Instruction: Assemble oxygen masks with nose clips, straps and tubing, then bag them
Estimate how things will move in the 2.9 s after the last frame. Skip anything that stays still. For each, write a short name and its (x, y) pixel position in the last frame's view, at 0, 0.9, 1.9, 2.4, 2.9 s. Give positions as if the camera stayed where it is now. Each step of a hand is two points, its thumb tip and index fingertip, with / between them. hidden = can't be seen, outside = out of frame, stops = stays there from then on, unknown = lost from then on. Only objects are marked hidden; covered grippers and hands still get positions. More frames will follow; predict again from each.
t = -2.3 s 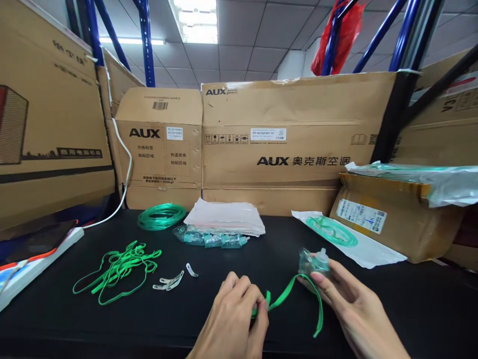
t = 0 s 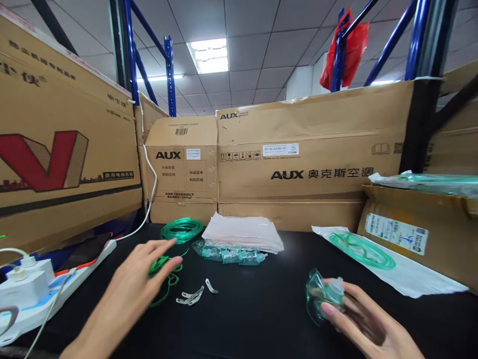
clear green oxygen mask: hidden (278, 313) (287, 323) (283, 326) (289, 306)
curved metal nose clip: hidden (268, 316) (276, 316) (273, 306) (235, 303)
left hand: (181, 260)/(178, 245) (260, 310)/(268, 313) (274, 311)/(269, 310) (274, 315)/(279, 325) (226, 304)/(229, 313)

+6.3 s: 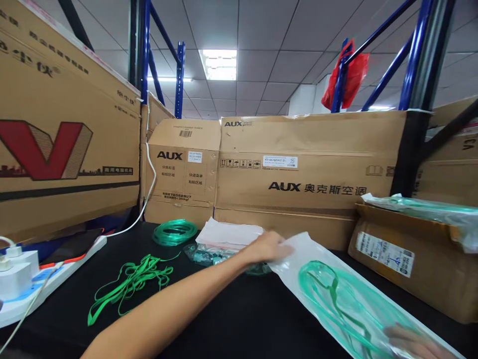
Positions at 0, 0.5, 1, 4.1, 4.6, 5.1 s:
clear green oxygen mask: hidden hidden (355, 335) hidden (291, 313) (288, 336)
green elastic strap: (342, 314) (327, 313) (311, 312) hidden hidden (256, 308)
white and clear packaging bag: (351, 299) (238, 235) (241, 236) (236, 236) stops
coiled green tubing: (351, 309) (340, 322) (327, 336) (194, 195) (176, 228) (176, 228)
left hand: (292, 250)/(284, 249) (216, 221)/(213, 217) (238, 237)/(237, 230) (192, 204)/(190, 200) (235, 276)/(243, 268) (267, 353)/(279, 323)

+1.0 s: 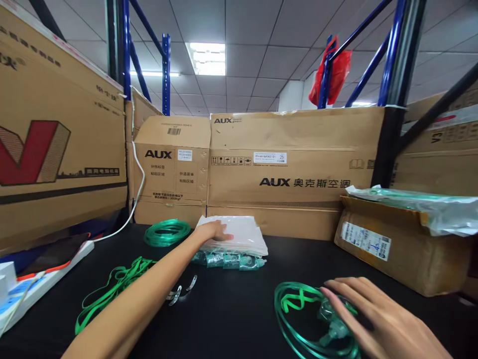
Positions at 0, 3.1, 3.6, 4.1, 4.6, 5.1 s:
clear green oxygen mask: (338, 317) hidden (280, 303) (278, 325) (281, 325) (290, 307)
green elastic strap: (299, 300) hidden hidden (247, 302) (254, 310) (261, 308)
coiled green tubing: (314, 321) (184, 194) (167, 229) stops
left hand: (231, 233)/(230, 226) (183, 204)/(181, 200) (227, 272)/(235, 264) (259, 342)/(270, 313) (260, 320)/(263, 326) (250, 316)/(254, 333)

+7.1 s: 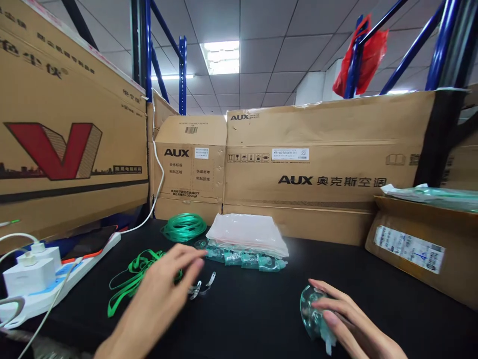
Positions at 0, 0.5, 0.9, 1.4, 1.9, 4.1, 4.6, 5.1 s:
clear green oxygen mask: hidden (294, 325) (295, 336) (293, 339) (301, 336) (287, 266) (298, 273) (287, 270)
curved metal nose clip: hidden (281, 317) (283, 335) (284, 338) (292, 334) hidden (210, 308) (210, 308)
left hand: (199, 263)/(206, 257) (280, 327)/(284, 335) (280, 327)/(286, 358) (277, 344)/(287, 350) (287, 349)/(292, 339) unknown

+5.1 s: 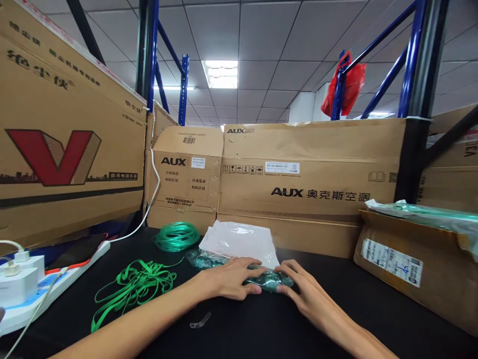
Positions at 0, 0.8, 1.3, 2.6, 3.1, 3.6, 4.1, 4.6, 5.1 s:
clear green oxygen mask: (278, 282) (271, 274) (268, 278) (251, 333) (257, 336) (264, 334) (270, 332) (267, 340) (269, 341)
curved metal nose clip: hidden hidden hidden hidden hidden hidden (244, 316) (244, 327) (250, 331)
left hand: (261, 293)/(271, 270) (224, 251)/(225, 241) (187, 253)/(185, 249) (207, 302)/(211, 291) (205, 291)/(208, 297) (249, 298)/(249, 305) (251, 317)/(246, 298) (255, 328)/(254, 324) (255, 334)/(260, 320)
right hand: (279, 283)/(271, 276) (269, 282)/(265, 265) (264, 284)/(260, 269) (249, 352)/(240, 314) (255, 345)/(246, 318) (267, 342)/(256, 313) (264, 335)/(261, 319) (262, 345)/(252, 330) (260, 339)/(252, 325)

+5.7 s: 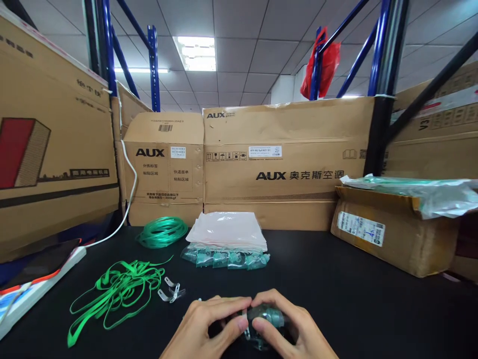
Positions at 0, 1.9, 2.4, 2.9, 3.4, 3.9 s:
clear green oxygen mask: (264, 321) hidden hidden (264, 330) (266, 334) (274, 318)
curved metal nose clip: (246, 324) hidden hidden (262, 339) (261, 340) (270, 314)

